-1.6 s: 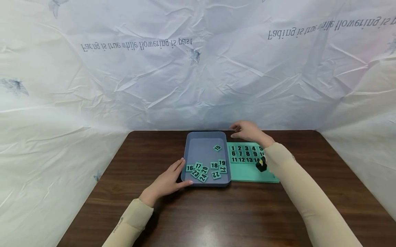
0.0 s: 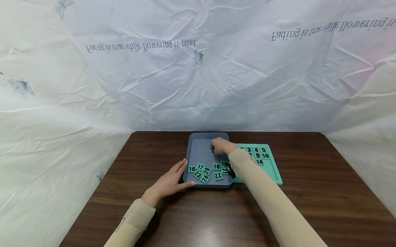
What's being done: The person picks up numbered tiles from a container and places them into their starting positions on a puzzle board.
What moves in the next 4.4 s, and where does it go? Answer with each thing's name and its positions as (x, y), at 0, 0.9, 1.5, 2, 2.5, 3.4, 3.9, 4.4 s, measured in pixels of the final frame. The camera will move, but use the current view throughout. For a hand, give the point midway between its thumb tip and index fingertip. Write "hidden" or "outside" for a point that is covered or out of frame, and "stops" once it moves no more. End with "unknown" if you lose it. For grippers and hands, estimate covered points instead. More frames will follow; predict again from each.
green number 15 tile: (213, 151) (208, 150) (222, 145) (242, 141) (259, 148) (268, 160) stops
right hand: (214, 151) (207, 152) (222, 147) (243, 143) (260, 149) (269, 162) stops

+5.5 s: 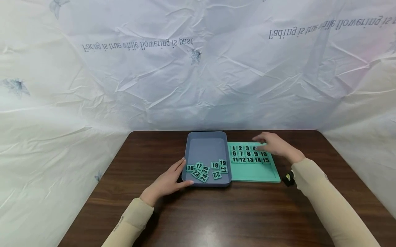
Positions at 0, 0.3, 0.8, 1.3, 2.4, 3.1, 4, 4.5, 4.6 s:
green number 16 tile: (191, 168) (191, 168) (191, 168) (190, 168) (191, 165) (214, 143) (241, 159) (240, 165) (240, 166)
right hand: (256, 145) (235, 133) (201, 146) (189, 167) (193, 167) (216, 144) (244, 160) (242, 167) (242, 167)

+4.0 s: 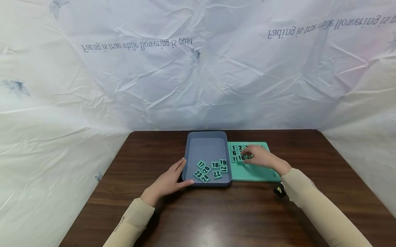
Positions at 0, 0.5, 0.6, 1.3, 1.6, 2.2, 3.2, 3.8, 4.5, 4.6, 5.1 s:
green number 16 tile: (241, 158) (240, 165) (240, 165) (236, 165) stops
green number 17 tile: (201, 164) (201, 164) (201, 164) (201, 164) (201, 164) (201, 164) (200, 164) (200, 164) (203, 163) (203, 162) (215, 148)
right hand: (244, 159) (242, 167) (242, 167) (237, 166) (237, 164) (218, 146) (198, 166) (199, 167) (202, 165) (203, 164) (216, 149)

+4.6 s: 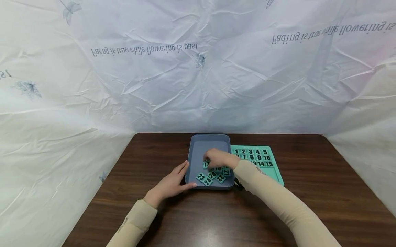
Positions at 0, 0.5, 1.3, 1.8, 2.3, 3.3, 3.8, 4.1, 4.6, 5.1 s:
green number 17 tile: (207, 165) (219, 151) (250, 165) (249, 169) stops
right hand: (206, 166) (219, 152) (251, 166) (251, 171) (248, 171) (222, 156) (223, 171) (224, 172) (221, 170) (217, 169)

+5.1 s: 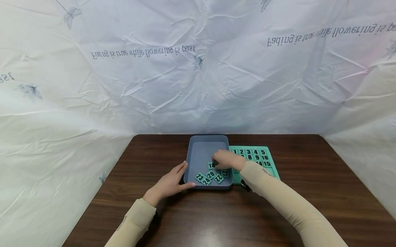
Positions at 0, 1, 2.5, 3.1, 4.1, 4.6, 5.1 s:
green number 18 tile: (212, 165) (242, 157) (253, 170) stops
right hand: (215, 168) (245, 159) (257, 171) (254, 171) (221, 156) (226, 166) (218, 166)

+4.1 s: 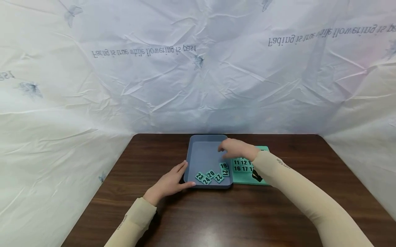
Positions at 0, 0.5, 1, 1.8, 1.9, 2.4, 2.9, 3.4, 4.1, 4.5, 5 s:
green number 19 tile: (224, 166) (222, 165) (218, 163) (207, 161) (207, 161) (206, 159) (212, 150) (238, 144) (261, 158) (264, 169) (262, 170)
right hand: (221, 156) (227, 165) (219, 165) (207, 163) (207, 163) (207, 160) (214, 151) (239, 145) (263, 160) (266, 171) (264, 172)

